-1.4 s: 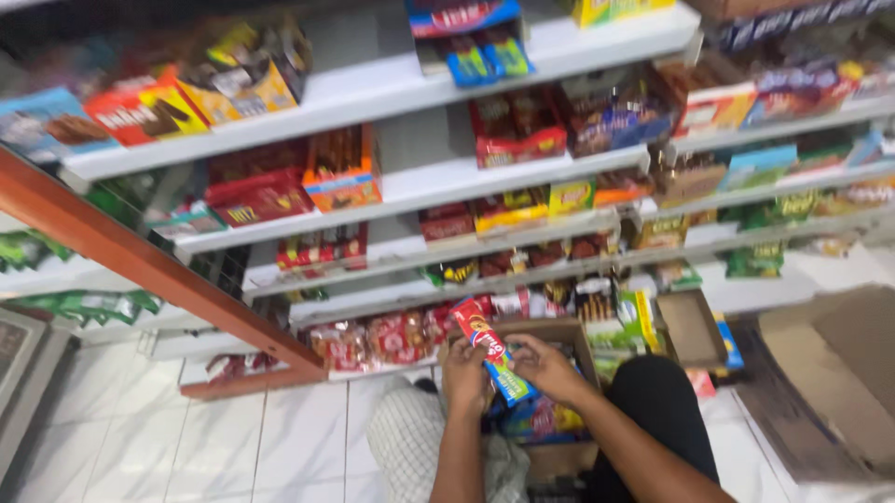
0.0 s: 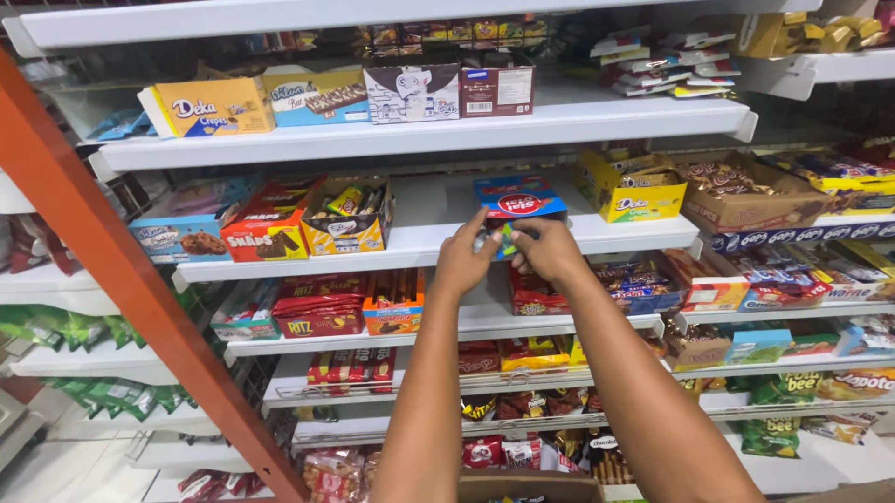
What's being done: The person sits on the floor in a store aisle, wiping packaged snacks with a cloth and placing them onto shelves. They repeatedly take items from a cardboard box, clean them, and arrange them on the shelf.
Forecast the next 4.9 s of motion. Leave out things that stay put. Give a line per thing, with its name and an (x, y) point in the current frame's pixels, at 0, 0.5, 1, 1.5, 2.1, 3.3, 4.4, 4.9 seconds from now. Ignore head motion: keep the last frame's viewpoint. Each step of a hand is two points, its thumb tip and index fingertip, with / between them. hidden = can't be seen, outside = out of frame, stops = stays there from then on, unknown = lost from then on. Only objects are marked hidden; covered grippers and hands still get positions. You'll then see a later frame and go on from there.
blue and red snack packet with green end: (506, 239) (505, 234) (500, 239) (502, 231) (526, 231) (518, 232) (502, 230) (517, 230)
blue and red Slai O'lai display box: (519, 201) (519, 201) (519, 201) (523, 193) (538, 193) (528, 193) (526, 197) (542, 199)
left hand: (498, 235)/(485, 208) (500, 247)/(478, 209) (503, 249)/(494, 228) (505, 243)/(494, 227) (523, 261)/(508, 225) (523, 256)/(500, 220) (490, 230)/(478, 214) (524, 234)/(502, 214)
right hand: (511, 237)/(509, 229) (505, 253)/(513, 228) (533, 228)/(538, 209) (548, 216)/(543, 202) (542, 218)/(539, 199) (534, 227)/(537, 199) (554, 215)/(551, 196) (570, 218)/(577, 198)

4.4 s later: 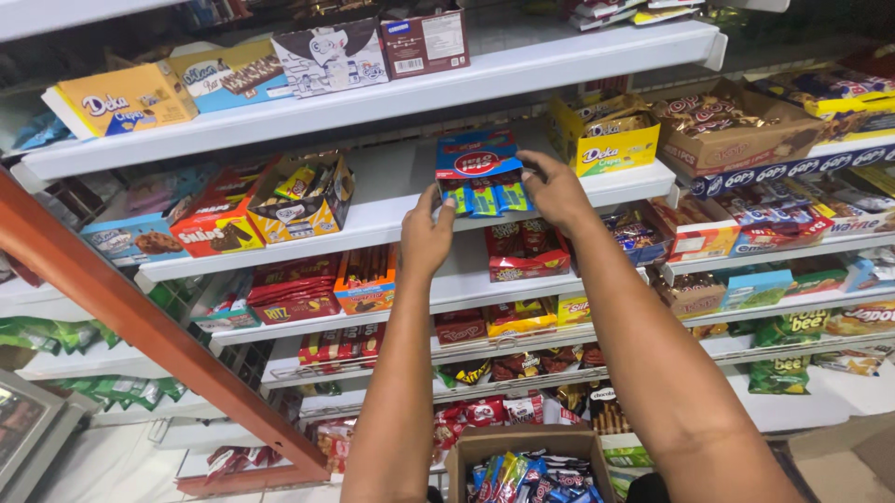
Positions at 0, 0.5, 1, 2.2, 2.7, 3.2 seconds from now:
blue and red snack packet with green end: (463, 200) (482, 198) (499, 210) hidden hidden hidden
blue and red Slai O'lai display box: (480, 163) (503, 162) (517, 174) hidden hidden hidden
yellow and blue snack packets: (506, 475) (506, 475) (506, 475) (493, 481) (486, 486) (487, 489)
left hand: (449, 201)/(438, 184) (489, 202)/(466, 180) (489, 237)/(465, 214) (459, 498)/(463, 501) (464, 498)/(468, 500) outside
right hand: (521, 177)/(517, 156) (541, 179)/(548, 155) (598, 221)/(599, 209) outside outside outside

